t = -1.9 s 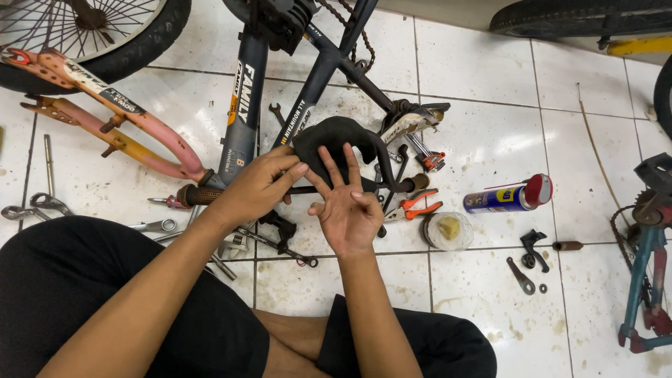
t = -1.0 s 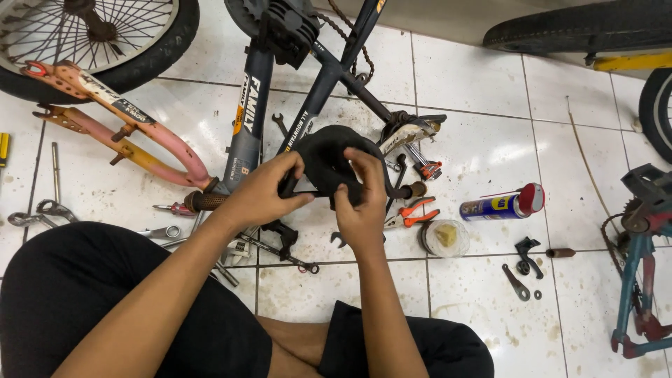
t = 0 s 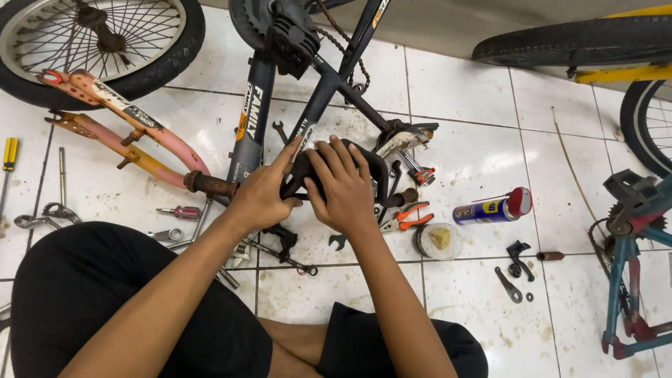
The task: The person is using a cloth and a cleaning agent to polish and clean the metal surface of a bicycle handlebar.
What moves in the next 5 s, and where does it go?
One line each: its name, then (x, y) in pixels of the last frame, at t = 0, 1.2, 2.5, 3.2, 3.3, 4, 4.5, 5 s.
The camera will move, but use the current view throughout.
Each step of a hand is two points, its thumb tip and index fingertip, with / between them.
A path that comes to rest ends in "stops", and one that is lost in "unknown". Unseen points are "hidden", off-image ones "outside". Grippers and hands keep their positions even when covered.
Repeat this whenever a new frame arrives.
dark bicycle handlebar with brown grips: (312, 195) (334, 193) (323, 195) (326, 190) (328, 193) (321, 201) stops
black cloth: (328, 170) (363, 187) (357, 179) (339, 184) (339, 184) (332, 207) (332, 206) (338, 202)
left hand: (295, 206)/(298, 139) (299, 204)/(307, 146) (280, 204)/(279, 186) (276, 210)/(272, 193) (275, 209)/(272, 191) (269, 210)/(269, 189) (269, 208)/(266, 191) (271, 202)/(271, 180)
right hand: (302, 177)/(306, 148) (398, 170)/(380, 183) (315, 179)/(326, 162) (403, 176)/(400, 148) (406, 179)/(402, 151) (392, 190)/(399, 158) (382, 190)/(396, 156) (328, 213)/(345, 186)

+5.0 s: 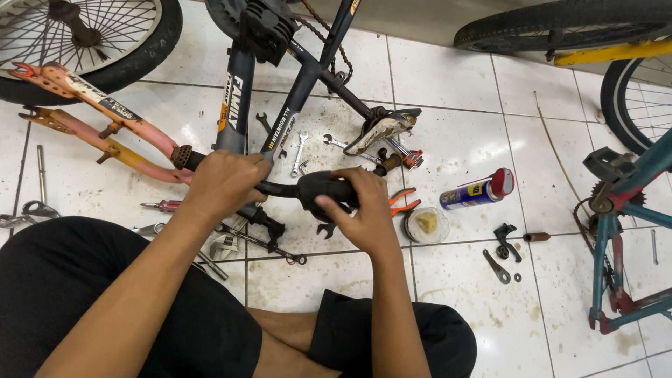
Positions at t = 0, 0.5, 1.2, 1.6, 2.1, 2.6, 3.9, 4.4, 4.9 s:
dark bicycle handlebar with brown grips: (304, 189) (324, 153) (316, 139) (314, 145) (316, 147) (318, 154) (328, 166) (326, 140) (328, 150)
black cloth: (323, 193) (311, 191) (313, 183) (314, 187) (311, 180) (313, 181) (288, 169) (362, 175) (330, 179)
left hand: (259, 197)/(257, 175) (251, 172)/(238, 155) (253, 176)/(238, 184) (245, 191)/(242, 192) (248, 186)/(243, 191) (229, 230)/(208, 226) (244, 194)/(231, 188) (220, 181)/(207, 171) (232, 181)/(219, 168)
right hand: (314, 205)/(330, 177) (320, 192)/(315, 189) (330, 179)/(319, 179) (335, 193)/(326, 180) (298, 198)/(304, 184) (302, 204)/(304, 189) (293, 186)/(281, 165) (381, 184)/(380, 152) (340, 167)/(330, 141)

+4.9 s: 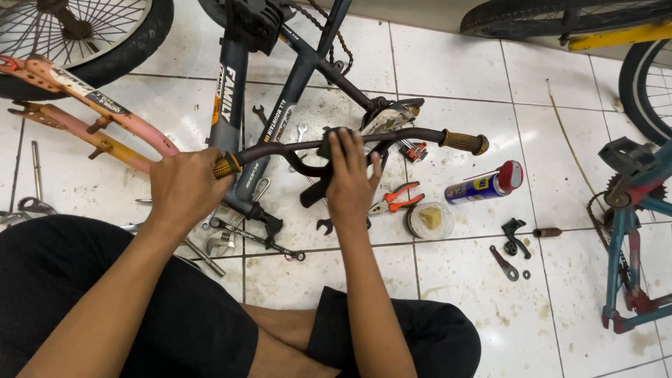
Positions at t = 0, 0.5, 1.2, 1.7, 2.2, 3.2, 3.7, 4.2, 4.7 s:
dark bicycle handlebar with brown grips: (329, 143) (324, 152) (334, 153) (328, 148) (329, 144) (328, 148) (324, 156) (328, 157) (328, 160)
black cloth: (331, 173) (325, 179) (338, 184) (323, 172) (297, 172) (299, 178) (341, 215) stops
small round tub of polishing paste: (429, 222) (429, 222) (429, 222) (429, 222) (429, 222) (429, 222) (422, 220) (416, 219) (409, 212)
small yellow sponge: (432, 217) (432, 217) (432, 217) (432, 217) (432, 217) (432, 217) (424, 216) (419, 215) (412, 208)
left hand: (229, 176)/(215, 162) (224, 176)/(215, 159) (231, 177)/(218, 165) (226, 174)/(212, 162) (226, 175)/(211, 162) (227, 180)/(218, 169) (231, 182)/(214, 163) (232, 179)/(218, 153) (256, 180)/(240, 144)
right hand: (341, 161)/(330, 133) (343, 171)/(329, 138) (361, 182)/(353, 141) (344, 181)/(334, 141) (299, 181)/(279, 152) (330, 182)/(314, 160) (413, 204)/(425, 186) (428, 232)/(433, 222) (429, 225)/(427, 211)

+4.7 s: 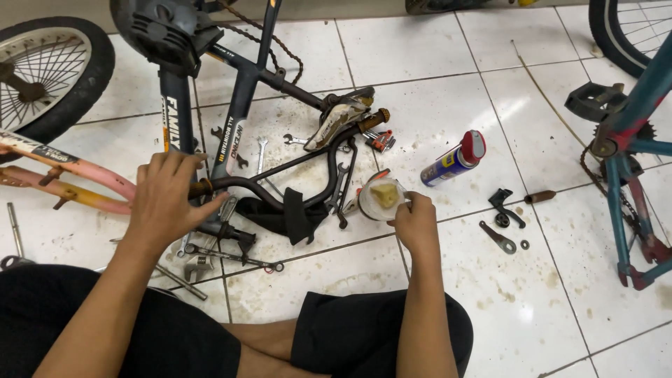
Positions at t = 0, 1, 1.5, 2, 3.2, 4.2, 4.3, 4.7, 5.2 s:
small round tub of polishing paste: (381, 200) (273, 219) (270, 227) (269, 225) stops
small yellow sponge: (384, 195) (275, 214) (269, 221) (262, 224) (275, 217) (275, 222) (276, 223) (280, 224) (270, 222)
left hand: (223, 196)/(201, 165) (292, 241)/(279, 196) (295, 249)/(286, 203) (290, 245)/(281, 202) stops
right hand: (406, 208)/(406, 196) (296, 214)/(302, 186) (271, 233)/(282, 213) (273, 239)/(277, 221) (283, 227)/(273, 225) (278, 226)/(268, 220) (278, 225)/(269, 221) (283, 226)/(271, 221) (281, 231)/(268, 217)

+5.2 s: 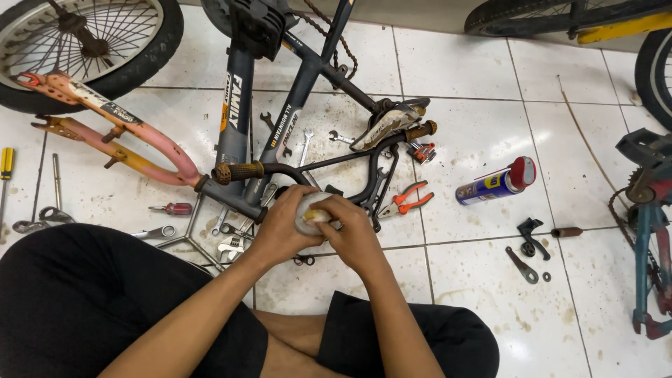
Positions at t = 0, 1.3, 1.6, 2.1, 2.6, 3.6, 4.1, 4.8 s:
small round tub of polishing paste: (315, 213) (311, 211) (312, 212) (313, 211) (315, 213) (337, 214) (418, 215) (409, 219)
small yellow sponge: (317, 215) (318, 211) (320, 211) (330, 213) (323, 207) (361, 212) (439, 213) (437, 200)
left hand: (321, 239)/(318, 195) (321, 237)/(314, 194) (322, 236)/(314, 194) (324, 237)/(315, 193) (323, 236)/(316, 193) (348, 234)/(340, 193) (425, 237)/(422, 197) (410, 246)/(414, 197)
right hand: (319, 226)/(310, 209) (319, 221)/(311, 208) (320, 216)/(313, 209) (324, 213)/(316, 211) (319, 222)/(315, 200) (367, 225)/(356, 205) (439, 227)/(440, 207) (434, 208)/(438, 195)

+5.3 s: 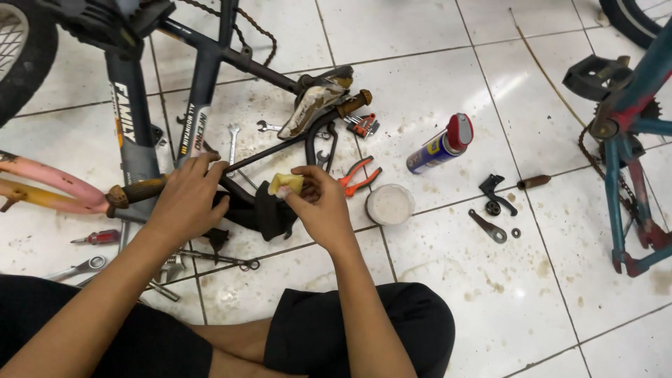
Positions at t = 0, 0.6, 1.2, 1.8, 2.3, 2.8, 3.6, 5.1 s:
dark bicycle handlebar with brown grips: (262, 153) (267, 159) (215, 196) (150, 224) (146, 219) (201, 210) (237, 191) (253, 205)
small yellow sponge: (286, 185) (272, 193) (238, 210) (144, 238) (133, 222) (215, 195) (250, 192) (210, 219)
left hand: (224, 197)/(225, 163) (226, 205)/(223, 186) (170, 250)/(159, 216) (87, 275)/(73, 257) (73, 279)/(79, 255) (164, 263)/(161, 236) (196, 243)/(184, 227) (192, 243)/(191, 233)
right hand: (284, 195)/(291, 175) (270, 203)/(278, 188) (233, 225)/(249, 197) (135, 257)/(157, 215) (122, 236)/(136, 203) (206, 208)/(221, 186) (252, 201)/(246, 190) (209, 230)/(206, 218)

